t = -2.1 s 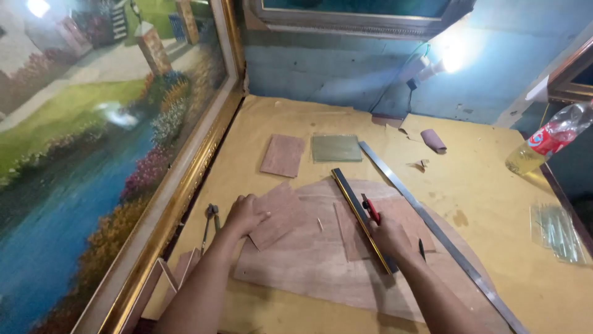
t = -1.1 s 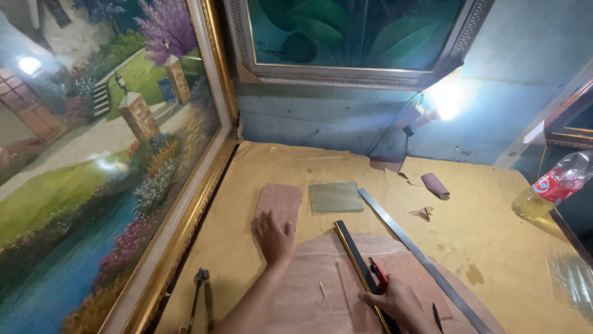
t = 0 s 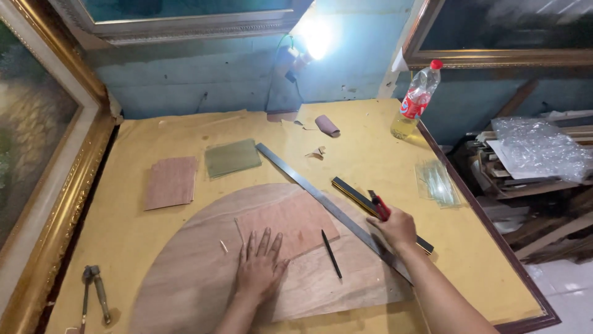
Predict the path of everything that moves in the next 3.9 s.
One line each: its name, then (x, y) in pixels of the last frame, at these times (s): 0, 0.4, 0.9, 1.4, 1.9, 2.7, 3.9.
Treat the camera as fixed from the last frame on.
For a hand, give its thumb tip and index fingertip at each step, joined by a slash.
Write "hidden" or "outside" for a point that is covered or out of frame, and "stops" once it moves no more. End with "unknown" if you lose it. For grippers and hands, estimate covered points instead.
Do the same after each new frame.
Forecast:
thin reddish plywood sheet: (285, 229) (287, 229) (285, 229) (264, 233) (248, 230) stops
black and gold frame strip: (381, 215) (363, 215) stops
long steel ruler: (352, 225) (355, 228) (371, 209) (385, 217) (363, 236) (364, 246) (359, 245)
red utility knife: (382, 208) (353, 208) (368, 195) (368, 201) (360, 221) (329, 259) (299, 286)
black pen: (331, 253) (331, 253) (331, 253) (331, 253) (331, 253) (331, 253) (289, 241)
left hand: (287, 260)/(280, 234) (277, 264)/(278, 240) (259, 264)/(257, 239) (243, 270)/(238, 246) (207, 256)/(180, 252) (210, 252)/(185, 256) (211, 250)/(181, 254)
right hand: (365, 216)/(381, 223) (349, 234)/(357, 222) (360, 214)/(362, 209) (360, 219)/(368, 220) (349, 235)/(363, 239) (320, 269)/(318, 253) (287, 253)/(279, 234)

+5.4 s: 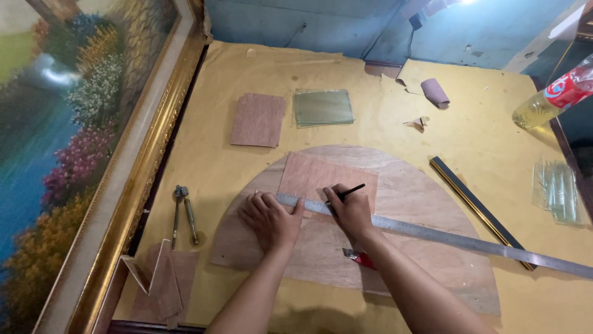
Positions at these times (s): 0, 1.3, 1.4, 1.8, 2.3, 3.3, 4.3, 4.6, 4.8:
thin reddish plywood sheet: (326, 186) (326, 186) (326, 186) (326, 186) (322, 197) (308, 218) stops
long steel ruler: (440, 237) (444, 239) (444, 240) (448, 240) (452, 227) (438, 234) (429, 232) stops
black pen: (346, 193) (413, 222) (419, 230) (413, 228) (414, 219) (399, 227) (335, 182) stops
left hand: (299, 203)/(272, 201) (299, 207)/(273, 204) (299, 207)/(273, 203) (303, 204)/(271, 200) (331, 241)/(328, 213) (291, 193)/(262, 192) (291, 189)/(261, 187) stops
right hand: (326, 189)/(328, 198) (398, 218)/(401, 206) (401, 237)/(407, 219) (402, 232)/(398, 226) (399, 224)/(398, 207) (385, 228)/(383, 211) (317, 184)/(319, 185) stops

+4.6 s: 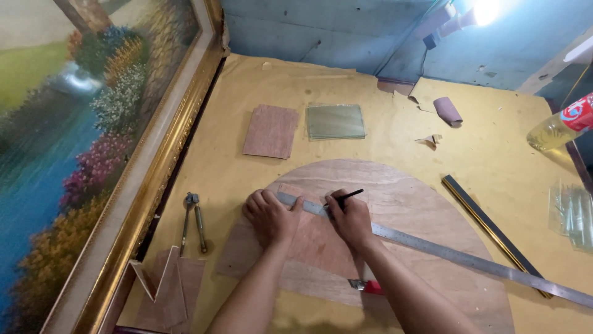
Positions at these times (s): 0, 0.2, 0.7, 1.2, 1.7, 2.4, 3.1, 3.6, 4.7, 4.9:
thin reddish plywood sheet: (315, 230) (315, 230) (315, 230) (315, 230) (315, 230) (315, 230) (322, 233) (336, 241) (350, 232) (350, 232)
black and gold frame strip: (496, 235) (496, 235) (496, 235) (496, 235) (496, 235) (496, 235) (496, 235) (493, 234) (335, 219) (336, 219)
long steel ruler: (439, 250) (439, 250) (447, 253) (460, 266) (445, 278) outside stops
red utility knife: (374, 287) (374, 287) (374, 287) (374, 287) (374, 287) (374, 287) (412, 273) (429, 280) stops
black pen: (344, 197) (343, 198) (362, 193) (429, 257) (426, 278) outside (427, 296) (528, 266) (361, 263) (366, 278)
left hand: (301, 200)/(272, 198) (300, 202)/(272, 199) (303, 201)/(274, 198) (308, 205)/(273, 195) (362, 279)/(362, 238) outside/(331, 325) (319, 264)/(312, 236) (355, 252)/(346, 225) (338, 229)/(330, 203) (345, 238)/(333, 205)
right hand: (327, 198)/(328, 199) (326, 197)/(328, 198) (348, 190)/(343, 190) (414, 255)/(419, 242) (407, 275)/(406, 268) outside (412, 289)/(422, 273) (506, 263)/(530, 246) (340, 262)/(350, 238) (342, 289)/(352, 254)

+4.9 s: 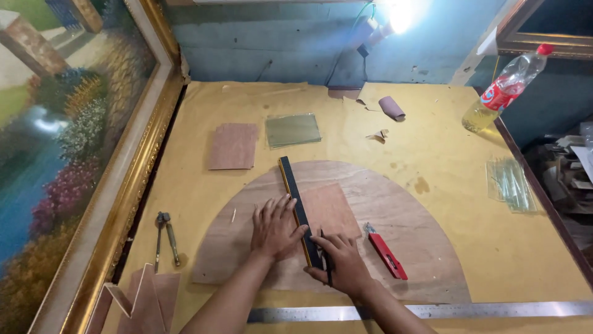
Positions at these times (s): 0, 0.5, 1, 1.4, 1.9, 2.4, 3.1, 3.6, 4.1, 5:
red utility knife: (386, 253) (386, 253) (386, 253) (386, 253) (386, 253) (386, 253) (386, 253) (386, 253) (382, 240) (305, 196)
black pen: (326, 257) (327, 257) (329, 257) (329, 257) (328, 257) (327, 257) (327, 257) (397, 225) (392, 241) (392, 241)
left hand: (306, 226)/(294, 199) (307, 226)/(295, 199) (307, 226)/(295, 199) (308, 227)/(296, 199) (308, 227)/(295, 199) (309, 227)/(294, 199) (312, 232)/(295, 199) (317, 251)/(296, 202) stops
right hand: (306, 271)/(312, 238) (310, 268)/(313, 241) (311, 269)/(315, 244) (313, 269)/(316, 245) (312, 269)/(315, 244) (312, 268)/(314, 244) (311, 269)/(313, 243) (391, 223)/(384, 212) (381, 246)/(391, 245) (296, 202)/(309, 214)

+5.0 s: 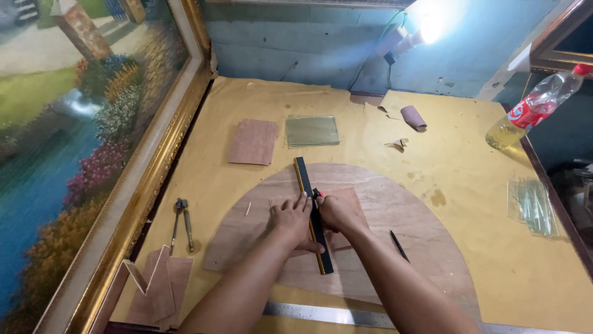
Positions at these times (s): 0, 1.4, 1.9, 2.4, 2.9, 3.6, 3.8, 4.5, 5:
thin reddish plywood sheet: (318, 223) (318, 223) (318, 223) (318, 223) (318, 223) (310, 226) (312, 222) (286, 225) (257, 212)
black and gold frame strip: (313, 215) (320, 236) (314, 219) (311, 218) (316, 231) (336, 216) (346, 211) (377, 204) (377, 204)
red utility knife: (319, 198) (339, 265) (324, 194) (323, 221) (339, 269) (352, 211) (355, 208) (363, 208) (341, 213)
left hand: (323, 253)/(309, 200) (328, 260)/(314, 209) (315, 252)/(311, 201) (319, 251)/(308, 201) (327, 260)/(311, 204) (299, 250)/(272, 223) (293, 224)/(268, 214) (272, 227)/(263, 212) (237, 215)/(228, 201)
right hand: (310, 202)/(320, 215) (340, 274)/(350, 277) (317, 199)/(325, 219) (340, 249)/(326, 222) (337, 270)/(348, 285) (333, 231)/(353, 223) (336, 230)/(355, 221) (347, 227)/(361, 221) (326, 239)/(342, 228)

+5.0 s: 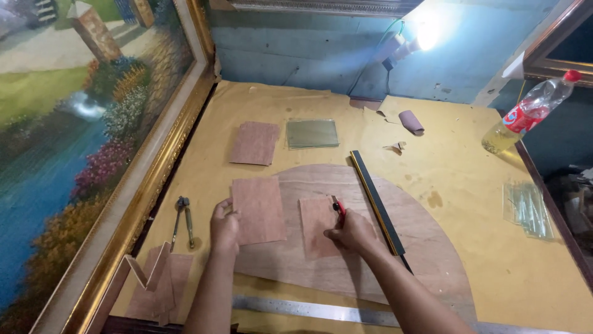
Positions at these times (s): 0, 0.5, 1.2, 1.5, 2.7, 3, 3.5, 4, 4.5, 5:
thin reddish plywood sheet: (258, 211) (316, 221) (315, 218) stops
red utility knife: (340, 212) (360, 216) (353, 220) (350, 220) (353, 220) (352, 221) (351, 220) (349, 222) (350, 222) (356, 222)
left hand: (239, 213)/(230, 199) (295, 218)/(289, 207) (293, 229)/(288, 215) (295, 230)/(288, 214) (295, 233)/(287, 215) (295, 234)/(287, 215) (294, 233)/(288, 215) (293, 234)/(290, 215) (309, 225)/(312, 216) (329, 241)/(323, 211)
right hand: (325, 237)/(341, 226) (341, 227)/(348, 226) (338, 227)/(342, 222) (335, 229)/(339, 222) (336, 230)/(341, 219) (335, 231)/(340, 219) (332, 234)/(339, 221) (333, 234)/(338, 223) (334, 234)/(344, 222) (342, 234)/(349, 227)

